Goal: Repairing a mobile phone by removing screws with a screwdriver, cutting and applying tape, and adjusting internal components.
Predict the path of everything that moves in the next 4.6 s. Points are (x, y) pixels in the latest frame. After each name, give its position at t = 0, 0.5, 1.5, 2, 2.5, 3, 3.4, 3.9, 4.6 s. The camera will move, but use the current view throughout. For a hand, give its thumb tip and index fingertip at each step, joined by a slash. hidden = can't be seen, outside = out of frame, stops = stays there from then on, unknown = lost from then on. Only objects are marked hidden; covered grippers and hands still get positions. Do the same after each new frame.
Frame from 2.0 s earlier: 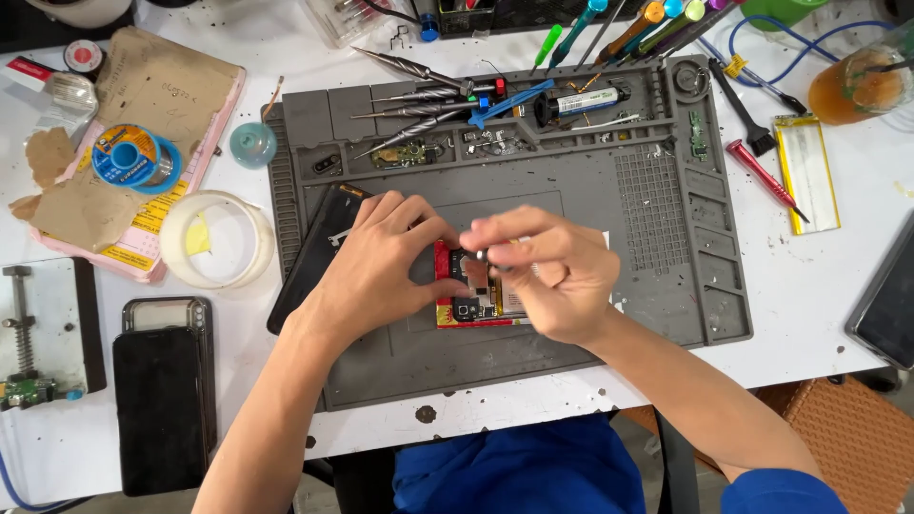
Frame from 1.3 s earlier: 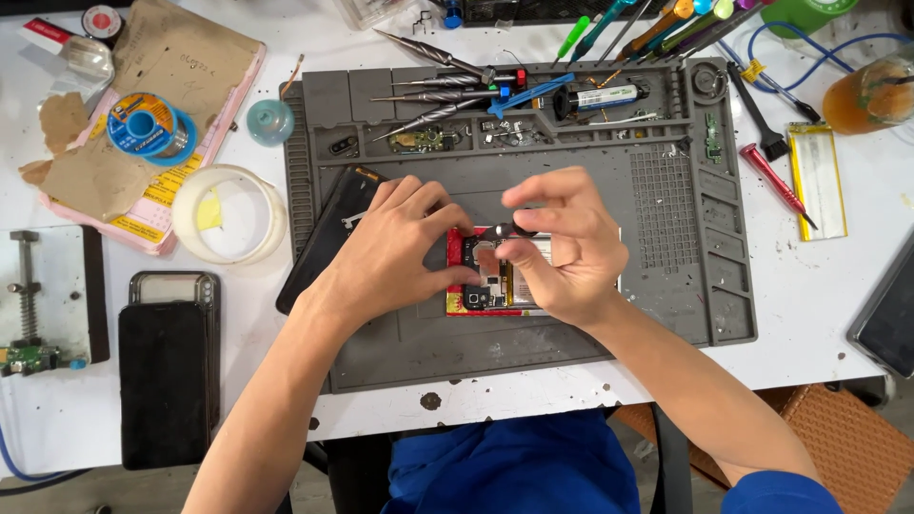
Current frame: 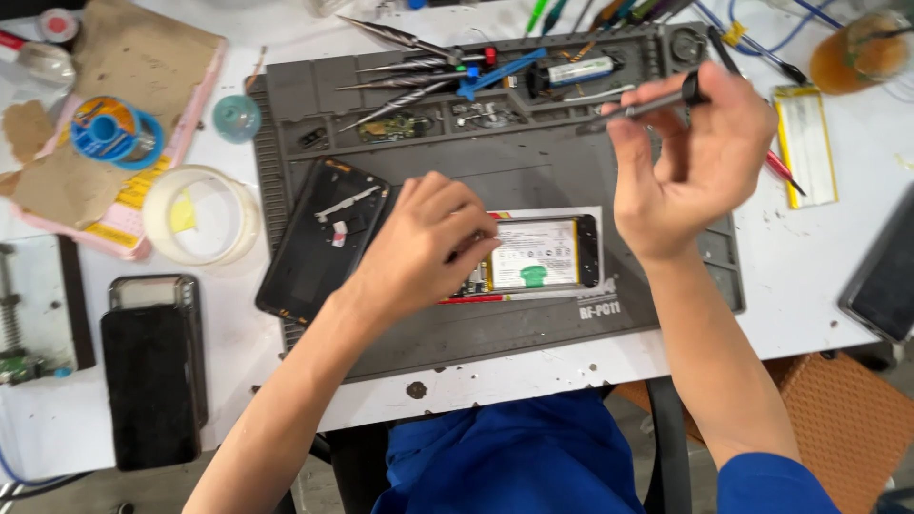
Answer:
silver precision screwdriver with black cap: (646, 106) (645, 105) (656, 96) (469, 253) (462, 264) hidden hidden hidden hidden
left hand: (501, 237)/(487, 236) (561, 248)/(570, 270) (567, 267)/(578, 255) (453, 210)/(441, 212) (455, 219)/(444, 217) (458, 220)/(449, 221) (459, 213)/(441, 225) (462, 217)/(452, 223) (461, 220)/(455, 225)
right hand: (620, 111)/(702, 74) (630, 105)/(685, 85) (634, 107)/(711, 67) (458, 269)/(487, 233) (452, 275)/(457, 247) (444, 302)/(438, 316) (459, 333)/(449, 341) (466, 314)/(459, 332) (482, 303)/(463, 335)

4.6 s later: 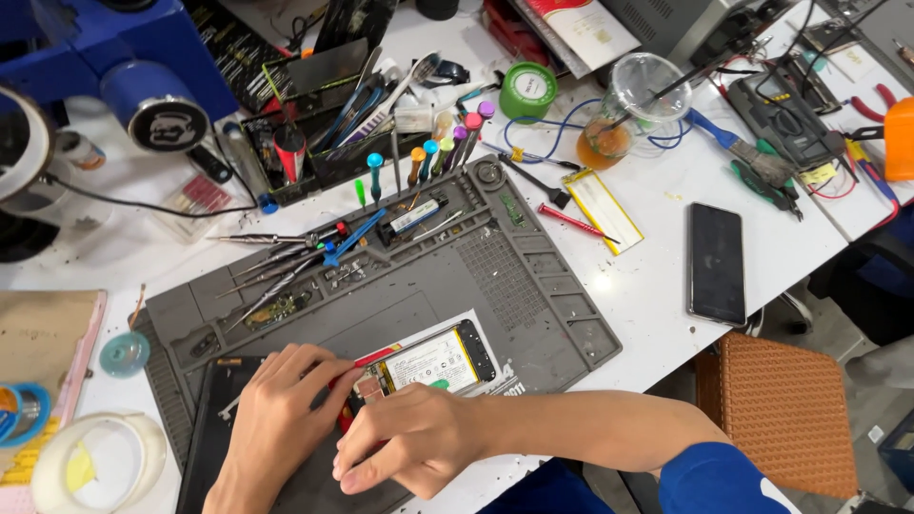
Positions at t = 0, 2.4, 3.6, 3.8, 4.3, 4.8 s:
silver precision screwdriver with black cap: hidden hidden (333, 431) (335, 427) (366, 368) (470, 249)
left hand: (350, 368)/(346, 374) outside (306, 355)/(322, 359) (306, 361)/(322, 365) (346, 403)/(356, 387) (431, 356)/(433, 336)
right hand: (373, 444)/(354, 485) (337, 456)/(332, 465) (329, 437)/(324, 436) (334, 416)/(322, 424) (374, 371)/(381, 340) (476, 244)/(519, 220)

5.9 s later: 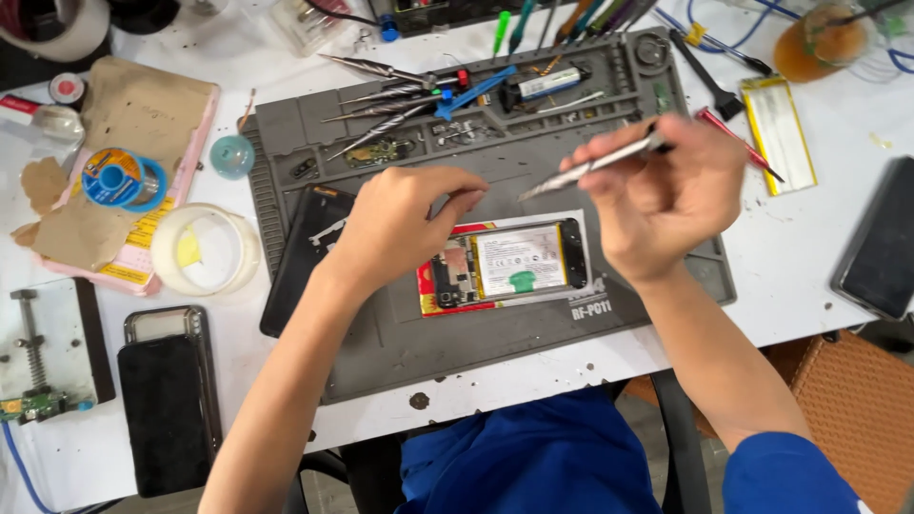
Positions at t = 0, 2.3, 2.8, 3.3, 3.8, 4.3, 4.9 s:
right hand: (585, 169)/(657, 127) (451, 312)/(450, 336) (521, 305)/(497, 325) (466, 304)/(438, 335) (438, 291)/(418, 307) (435, 293)/(440, 293) (441, 290)/(445, 290)

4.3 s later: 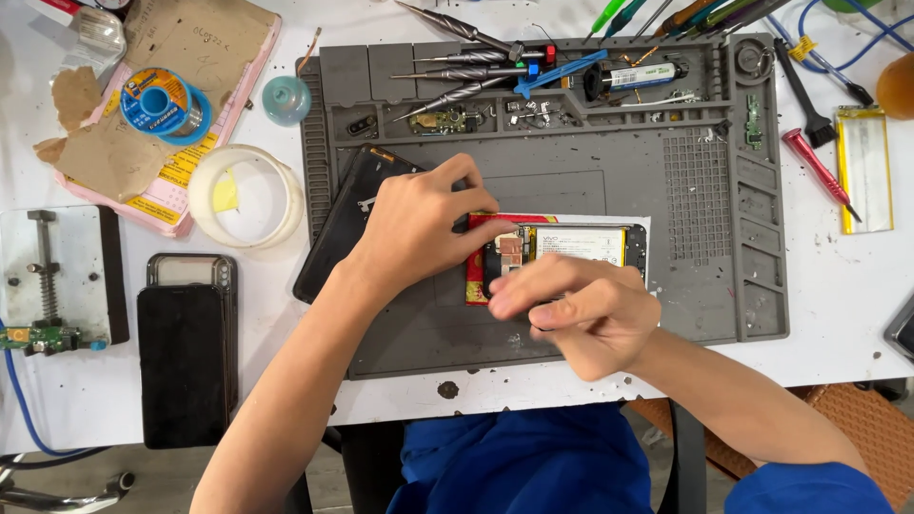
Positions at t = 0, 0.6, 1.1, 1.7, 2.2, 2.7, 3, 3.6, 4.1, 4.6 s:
silver precision screwdriver with black cap: hidden hidden (524, 313) (524, 319) (532, 294) (521, 313) (526, 314) (550, 287) (569, 264) (638, 226)
left hand: (508, 220)/(488, 215) (507, 220)/(488, 216) (504, 208)/(487, 214) (502, 210)/(489, 214) (499, 212)/(485, 217) (496, 213)/(483, 221) (499, 210)/(486, 216) (502, 207)/(485, 214) (482, 228)/(500, 232) (526, 245)/(527, 253)
right hand: (520, 319)/(531, 323) (523, 315)/(534, 319) (506, 342)/(535, 331) (519, 326)/(526, 346) (518, 304)/(523, 317) (510, 339)/(534, 328) (513, 351)/(523, 343) (521, 321)/(525, 337) (569, 265)/(605, 253) (648, 226)/(713, 203)

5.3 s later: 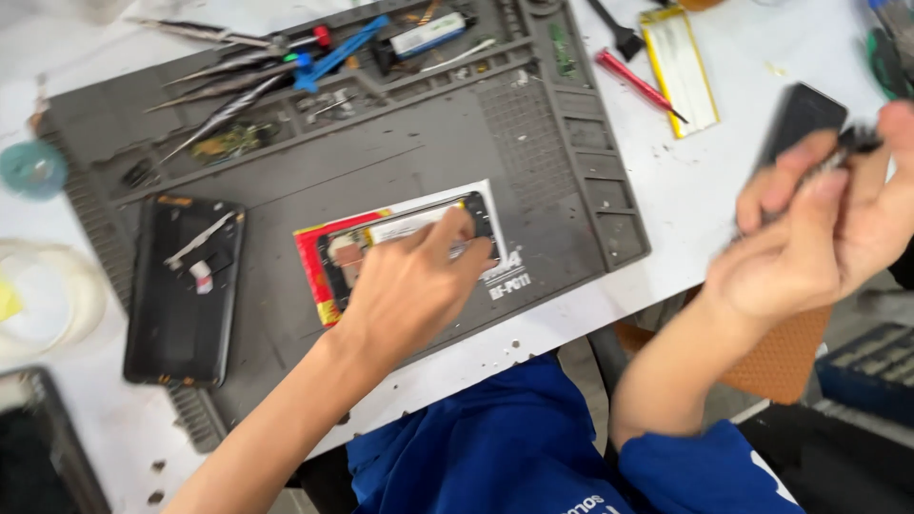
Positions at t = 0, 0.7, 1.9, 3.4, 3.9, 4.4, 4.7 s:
silver precision screwdriver with black cap: (817, 171) hidden (821, 202) hidden (577, 158) (369, 142) (411, 61)
left hand: (459, 252)/(463, 260) (391, 341)/(396, 333) (340, 356)/(353, 346) (254, 182)/(267, 173) (300, 230)/(312, 238) (318, 234)/(314, 228) (317, 220)/(320, 224)
right hand: (820, 167)/(887, 113) (766, 172)/(833, 182) (790, 194)/(797, 181) unknown

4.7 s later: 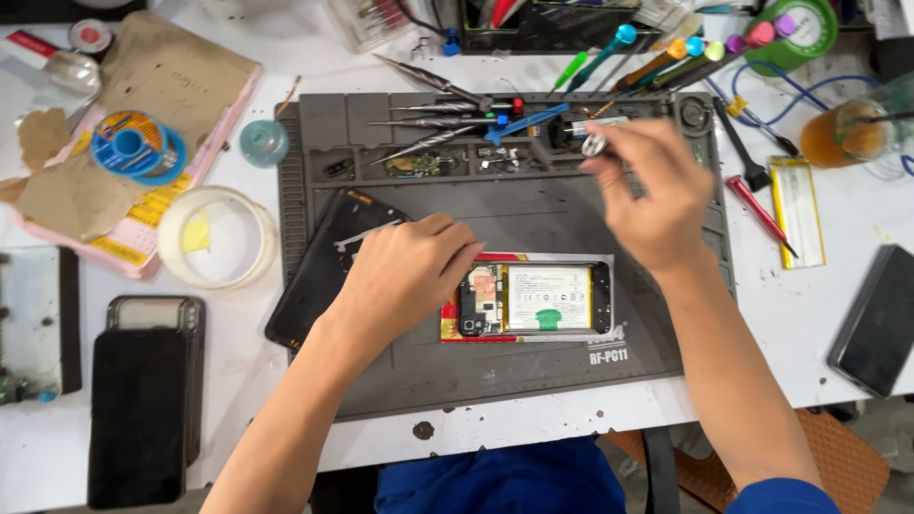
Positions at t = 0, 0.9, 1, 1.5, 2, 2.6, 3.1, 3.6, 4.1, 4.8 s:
silver precision screwdriver with black cap: (593, 144) (554, 68) (552, 74) (559, 66) (560, 63) (546, 64) (551, 61) (564, 60) stops
left hand: (469, 246)/(465, 251) (477, 245)/(443, 274) (479, 248)/(444, 275) (444, 247)/(446, 269) (440, 255)/(449, 270) (445, 252)/(449, 272) (477, 246)/(449, 270) (453, 268)/(473, 260) (463, 305)/(472, 258) (469, 302)/(464, 267)
right hand: (584, 149)/(593, 132) (568, 50)/(582, 14) (567, 46)/(586, 8) (579, 38)/outside (578, 32)/outside (555, 45)/(565, 1) (564, 46)/outside (526, 205)/(509, 197) (502, 246)/(490, 242) (499, 244)/(489, 246)

